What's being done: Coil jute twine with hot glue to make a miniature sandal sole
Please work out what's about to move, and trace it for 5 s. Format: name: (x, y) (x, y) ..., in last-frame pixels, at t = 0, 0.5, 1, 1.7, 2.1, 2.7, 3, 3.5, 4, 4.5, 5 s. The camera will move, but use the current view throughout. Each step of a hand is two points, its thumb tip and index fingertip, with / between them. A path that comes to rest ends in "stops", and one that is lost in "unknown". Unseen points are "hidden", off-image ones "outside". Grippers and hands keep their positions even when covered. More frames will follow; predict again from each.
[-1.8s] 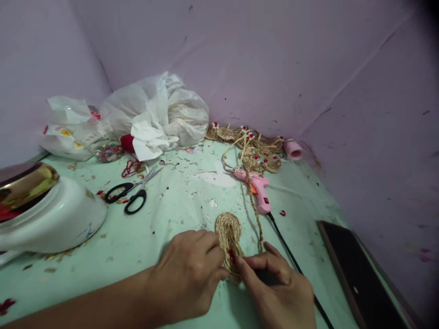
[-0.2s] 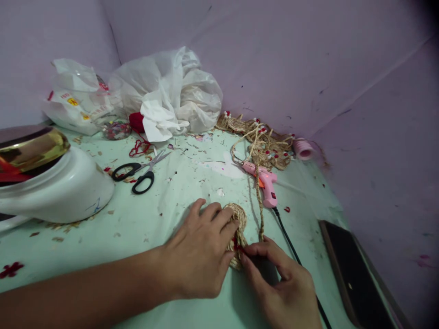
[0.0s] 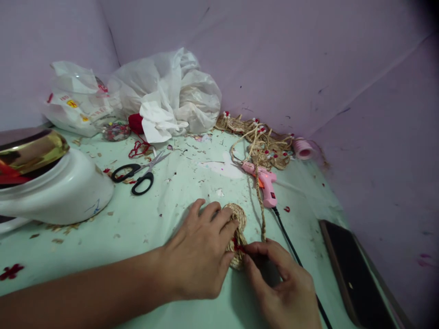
coiled jute sandal sole: (236, 234) (236, 234) (236, 233) (236, 236) (235, 235) (236, 235) (236, 235) (235, 235) (239, 236) (230, 229) (228, 222)
braided jute twine: (263, 220) (264, 221) (263, 221) (264, 221) (265, 223) (266, 218) (266, 219) (266, 219) (273, 221) (259, 211) (263, 208)
left hand: (236, 253)/(240, 224) (235, 252)/(242, 224) (235, 252)/(242, 222) (232, 251)/(241, 220) (230, 250)/(240, 219) (228, 249)/(240, 221) (229, 249)/(240, 221) (229, 250)/(240, 220) (231, 236)/(241, 211) (230, 244)/(216, 258) (230, 259)/(231, 246)
right hand: (247, 256)/(243, 253) (238, 256)/(245, 249) (243, 250)/(244, 250) (243, 251)/(238, 246) (241, 248)/(238, 250) (247, 240)/(241, 247) (245, 243)/(242, 250) (241, 247)/(241, 253) (247, 243)/(245, 244) (223, 236)/(218, 234) (248, 231)/(241, 229)

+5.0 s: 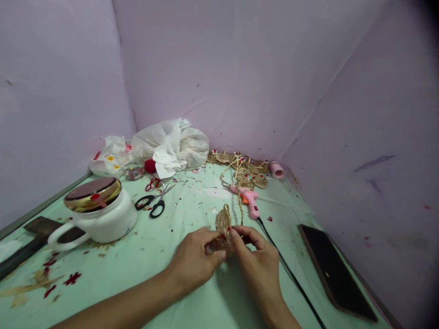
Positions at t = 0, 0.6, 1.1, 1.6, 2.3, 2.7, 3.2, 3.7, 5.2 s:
coiled jute sandal sole: (222, 228) (204, 212) (191, 206) stops
braided jute twine: (241, 213) (247, 213) (239, 217) (236, 208) (227, 211) (228, 215) (226, 217) (233, 218) (213, 223)
left hand: (226, 253)/(227, 247) (186, 213)/(195, 210) (224, 231)/(221, 254) (218, 222)/(216, 236) (216, 232)/(210, 243) (220, 240)/(212, 250) (215, 243)/(214, 252) (220, 239)/(214, 251) (195, 256)/(192, 264)
right hand: (234, 230)/(231, 231) (246, 227)/(244, 231) (223, 240)/(220, 243) (232, 238)/(227, 230) (212, 256)/(210, 248) (228, 231)/(225, 235) (232, 230)/(229, 238) (234, 227)/(233, 238) (220, 217)/(217, 221)

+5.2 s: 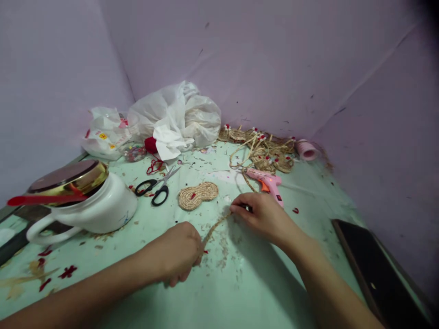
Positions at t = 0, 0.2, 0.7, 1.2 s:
braided jute twine: (225, 216) (224, 214) (246, 208) (246, 209)
pink hot glue gun: (269, 182) (269, 182) (269, 183) (306, 185)
left hand: (202, 254)/(199, 264) (199, 248)/(197, 257) stops
right hand: (232, 208)/(228, 212) (230, 201)/(230, 198) (267, 196)/(279, 206) (283, 206)/(284, 195)

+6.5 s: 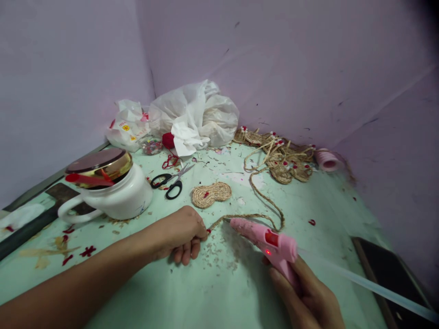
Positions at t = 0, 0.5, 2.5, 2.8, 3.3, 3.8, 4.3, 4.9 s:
braided jute twine: (261, 216) (261, 217) (262, 216) (260, 215) (260, 217) (240, 222) (235, 230) (235, 235)
pink hot glue gun: (273, 243) (274, 240) (279, 252) (314, 202) (289, 199) stops
left hand: (207, 239)/(202, 247) (210, 239)/(202, 246) (204, 239)/(204, 243) (205, 239)/(203, 243) (204, 243)/(201, 250) (207, 245)/(206, 249) (227, 249)/(218, 262) (226, 256)/(227, 264)
right hand: (269, 268)/(266, 257) (268, 267)/(264, 250) (274, 283)/(269, 266) (313, 221)/(304, 224) (297, 198)/(296, 201) (248, 224)/(239, 225) (245, 234)/(232, 235) (234, 248)/(232, 238)

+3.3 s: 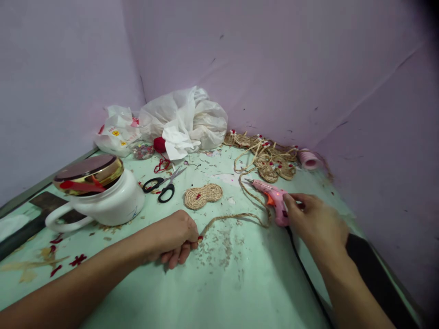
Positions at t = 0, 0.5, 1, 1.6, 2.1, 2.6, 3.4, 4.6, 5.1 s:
braided jute twine: (248, 215) (231, 221) (226, 228) (226, 233) (227, 235) (227, 235) (230, 235) stops
left hand: (197, 243)/(195, 250) (200, 244)/(199, 249) (219, 247)/(211, 260) (218, 253)/(219, 262) (217, 260)/(216, 267) (213, 234)/(216, 231) (209, 231)/(211, 239) (212, 237)/(212, 244) (211, 235)/(211, 243)
right hand: (283, 196)/(282, 198) (238, 223)/(230, 223) (235, 231)/(223, 233) (226, 246)/(223, 236) (232, 239)/(225, 235) (234, 242)/(227, 235) (234, 246)/(231, 234) (240, 242)/(235, 245) (240, 242)/(234, 242)

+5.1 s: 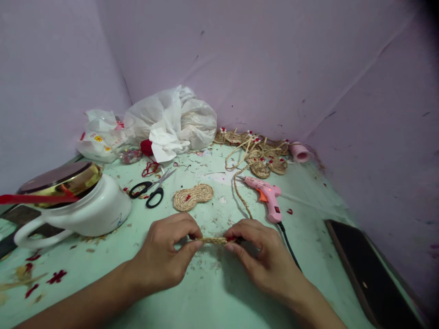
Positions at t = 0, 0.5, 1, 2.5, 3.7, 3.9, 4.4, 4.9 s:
braided jute twine: (219, 240) (219, 244) (212, 251) (219, 244) (220, 241) (220, 239) (244, 228) (240, 230)
pink hot glue gun: (268, 192) (268, 192) (268, 192) (268, 192) (268, 192) (268, 192) (268, 192) (280, 196)
left hand: (199, 238)/(200, 247) (202, 242)/(204, 249) (205, 253)/(208, 257) (200, 245)/(205, 245) (200, 244)/(202, 243) (196, 240)/(201, 243) (192, 242)/(202, 247) (195, 251)/(195, 257)
right hand: (229, 244)/(223, 244) (220, 253)/(217, 244) (219, 253)/(213, 257) (230, 249)/(228, 251) (232, 243)/(229, 244) (230, 243)/(227, 242) (268, 205)/(279, 213) (277, 214)/(279, 215)

